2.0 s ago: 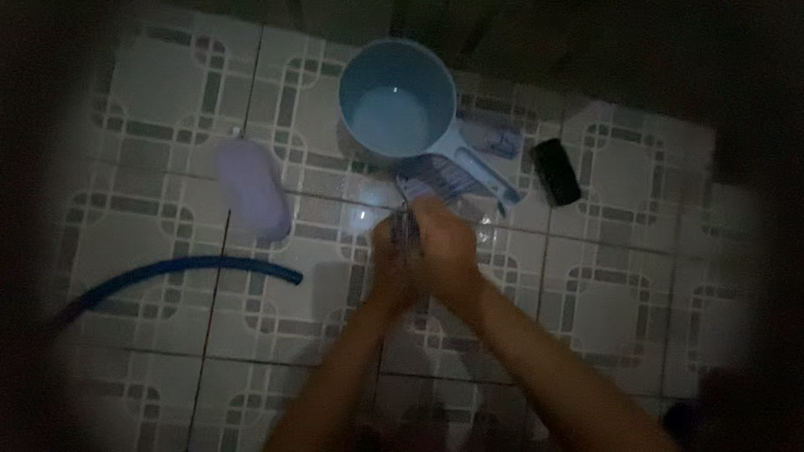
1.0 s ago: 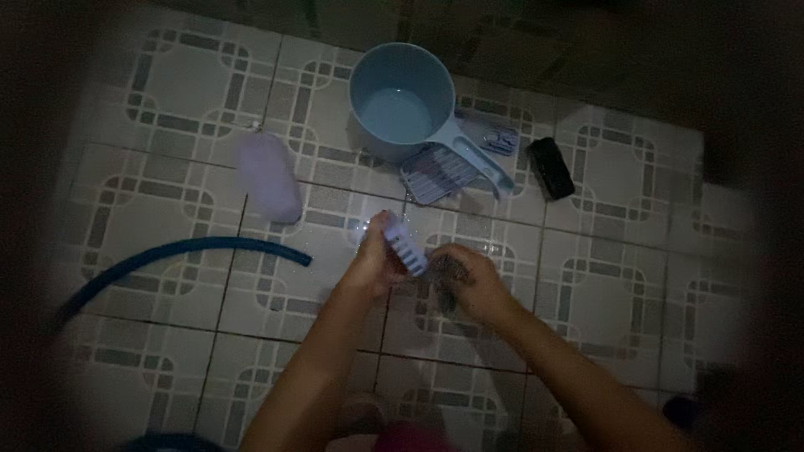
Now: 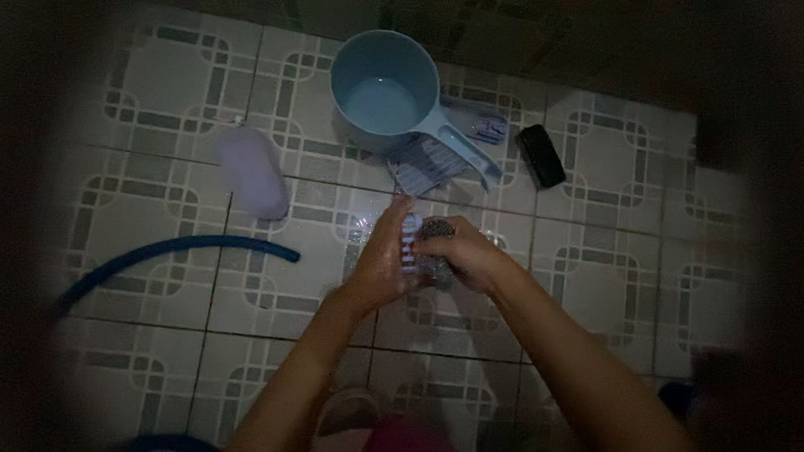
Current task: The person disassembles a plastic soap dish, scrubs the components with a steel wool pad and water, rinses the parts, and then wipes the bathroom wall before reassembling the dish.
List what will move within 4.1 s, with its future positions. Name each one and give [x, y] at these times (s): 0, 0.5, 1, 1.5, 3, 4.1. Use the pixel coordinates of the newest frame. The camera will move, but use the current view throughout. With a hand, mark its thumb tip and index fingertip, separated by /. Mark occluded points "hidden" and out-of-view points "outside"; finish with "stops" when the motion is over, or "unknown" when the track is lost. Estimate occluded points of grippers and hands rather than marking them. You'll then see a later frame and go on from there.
steel wool pad: [436, 246] [426, 256] [416, 241] [419, 278] hidden [482, 256]
lavender slotted soap tray: [411, 242] [409, 245] [407, 259] [404, 248] [408, 245] [373, 227]
left hand: [430, 277]/[410, 198] [425, 268]/[406, 207] [426, 268]/[404, 227] [414, 237]/[397, 215] [405, 254]/[389, 252] [340, 227]/[340, 219]
right hand: [415, 245]/[412, 240] [430, 266]/[425, 240] [419, 245]/[419, 231] [416, 258]/[416, 250] [420, 253]/[417, 238] [480, 120]/[476, 123]

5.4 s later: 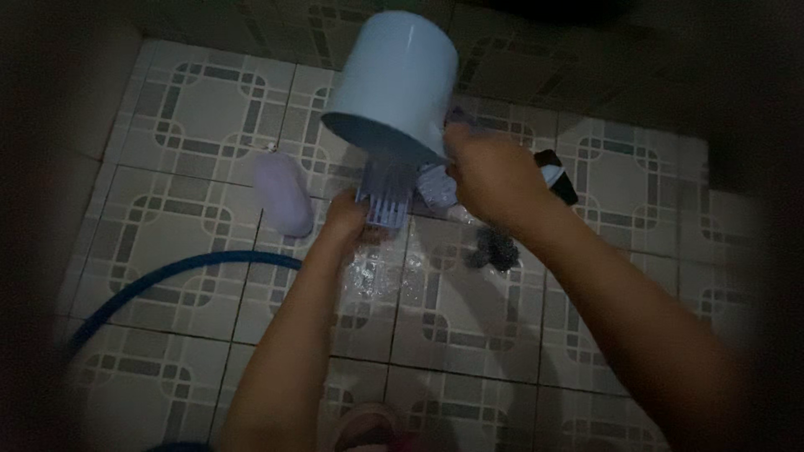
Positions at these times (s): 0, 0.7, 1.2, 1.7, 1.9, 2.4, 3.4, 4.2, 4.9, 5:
light blue plastic water dipper: [394, 90] [398, 66] outside outside outside outside [407, 191] [429, 182] [460, 177] [452, 167]
lavender slotted soap tray: [384, 196] [365, 169] [384, 117] [390, 115] [391, 113] [371, 140] [342, 194] [356, 206] stops
left hand: [373, 196]/[383, 196] [344, 178]/[333, 145] [364, 131]/[346, 102] [371, 127]/[352, 99] [365, 127]/[357, 101] [362, 152]/[360, 133] [345, 207]/[328, 189] [387, 203]/[386, 145] [423, 188]/[423, 134] [424, 186]/[420, 132]
right hand: [453, 173]/[460, 150] [453, 174]/[460, 136] [502, 101]/[506, 70] [639, 33]/[635, 32] [628, 31]/[631, 30] outside [441, 272]/[441, 246] [423, 210]/[425, 199] [457, 190]/[454, 180] [476, 174]/[468, 160]

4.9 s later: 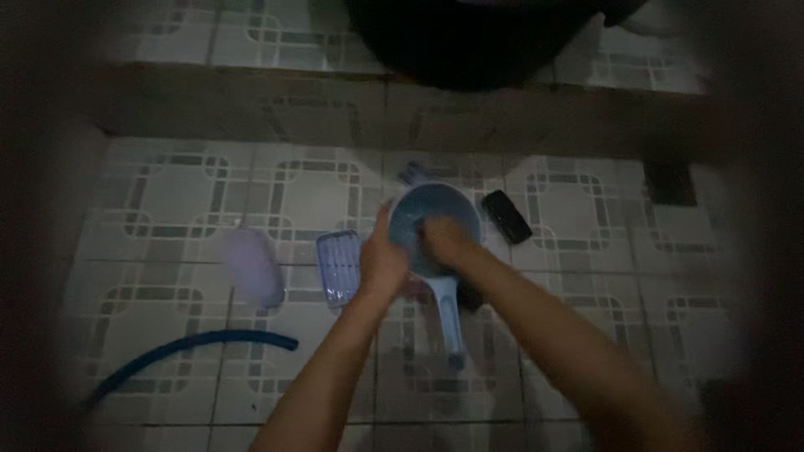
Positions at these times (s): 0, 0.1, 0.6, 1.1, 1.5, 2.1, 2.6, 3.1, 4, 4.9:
light blue plastic water dipper: [433, 229] [424, 221] [504, 220] [528, 223] [526, 222] [536, 271] [524, 267] [524, 267] [575, 250] [507, 175]
steel wool pad: [470, 296] [470, 296] [467, 290] [476, 273] [460, 258] [547, 234] [653, 204] [666, 114] [640, 60] [640, 60]
lavender slotted soap tray: [424, 243] [424, 243] [424, 243] [424, 243] [424, 243] [424, 243] [424, 243] [424, 243] [424, 243] [458, 222]
lavender soap dish mounting bracket: [417, 175] [417, 175] [417, 175] [417, 175] [417, 175] [417, 175] [417, 175] [417, 175] [417, 175] [447, 154]
left hand: [396, 245]/[389, 196] [396, 243]/[385, 195] [477, 308]/[453, 249] [477, 252]/[479, 250] [460, 247]/[456, 238] [542, 216]/[517, 198] [529, 165]/[533, 143] [556, 155]/[577, 109] [460, 220]/[454, 193] [457, 211]/[445, 212]
right hand: [431, 242]/[427, 233] [444, 226]/[434, 214] [544, 285]/[546, 289] [565, 299]/[566, 302] [565, 295]/[563, 300] [579, 317]/[584, 320] [626, 196]/[638, 183] [660, 124]/[669, 115] [594, 296]/[589, 303] [521, 220]/[518, 213]

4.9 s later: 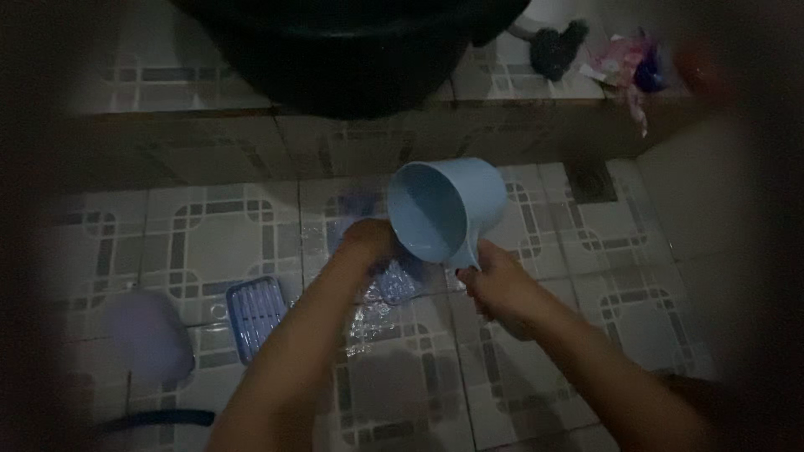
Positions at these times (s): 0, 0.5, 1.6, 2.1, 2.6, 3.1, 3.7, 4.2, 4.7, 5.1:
light blue plastic water dipper: [446, 210] [442, 198] [284, 210] outside [319, 33] [319, 33] [319, 33] [319, 33] [319, 33] hidden
steel wool pad: [555, 49] [555, 49] [555, 49] [555, 49] [555, 49] [555, 49] [517, 109] outside hidden hidden
lavender slotted soap tray: [394, 279] [430, 307] [430, 307] [430, 307] [430, 307] [430, 307] [430, 307] hidden hidden hidden
lavender soap dish mounting bracket: [358, 216] [357, 250] [293, 303] [177, 281] [177, 281] [177, 281] [177, 281] [177, 281] hidden hidden
left hand: [401, 253]/[391, 254] [358, 254]/[360, 255] [344, 368]/[334, 303] [267, 288]/[232, 242] [347, 143]/[331, 126] [332, 126]/[326, 148] [303, 148]/[295, 155] outside unknown
right hand: [462, 270]/[460, 258] [462, 272]/[468, 248] [351, 300]/[358, 269] [357, 90]/[365, 95] [424, 82]/[422, 95] [492, 112]/[497, 100] [505, 119]/[511, 101] outside unknown

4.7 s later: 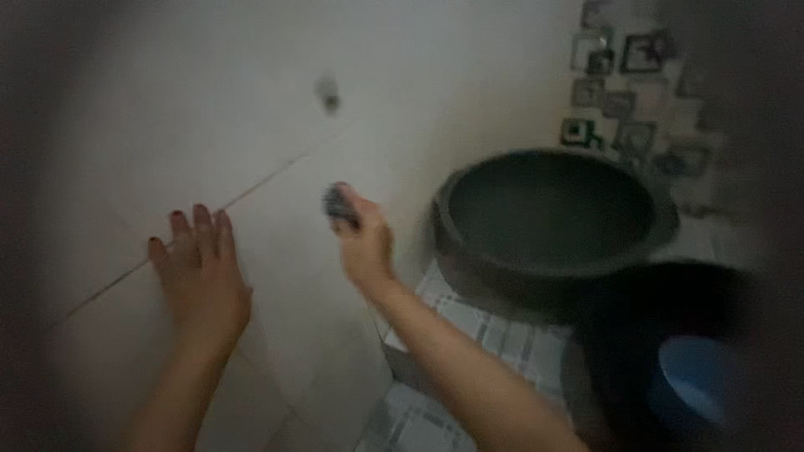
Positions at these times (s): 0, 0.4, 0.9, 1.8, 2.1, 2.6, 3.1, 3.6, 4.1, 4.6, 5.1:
steel wool pad: [340, 205] [298, 123] [300, 94] [346, 150] [373, 116] [304, 253] [377, 219] [374, 265] [343, 149] [438, 324] [434, 332]
left hand: [237, 281]/[218, 213] [249, 298]/[226, 224] [263, 294]/[219, 220] [268, 297]/[212, 225] [264, 309]/[205, 238] [259, 300]/[207, 230] [266, 301]/[201, 220] [258, 285]/[217, 213] [271, 266]/[289, 222] [277, 262]/[303, 215] [452, 356]/[437, 319]
right hand: [340, 222]/[342, 190] [304, 130]/[306, 107] [289, 117]/[286, 91] [332, 175]/[329, 158] [367, 125]/[371, 98] [325, 248]/[316, 221] [359, 240]/[359, 214] [364, 277]/[366, 261] [339, 168]/[338, 143] [444, 338]/[436, 319] [506, 345]/[509, 333]

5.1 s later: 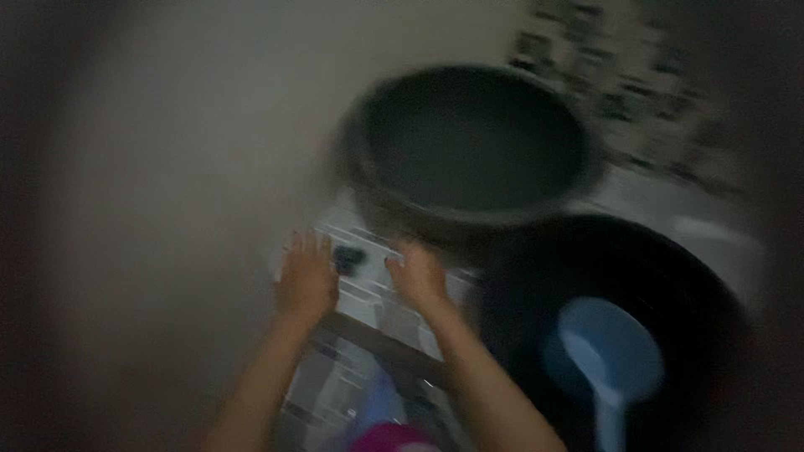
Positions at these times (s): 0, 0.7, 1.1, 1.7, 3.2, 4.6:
light blue plastic water dipper: [607, 354] [576, 334] [567, 317] [537, 209] outside [325, 109]
left hand: [336, 274]/[323, 235] [510, 327]/[502, 295] [501, 316]/[494, 287] [405, 250]/[395, 206] [15, 153]/[15, 34] [264, 258]/[273, 240]
right hand: [397, 264]/[405, 253] [577, 368]/[579, 379] [565, 358]/[564, 360] [552, 244]/[549, 258] outside [320, 111]/[328, 122]

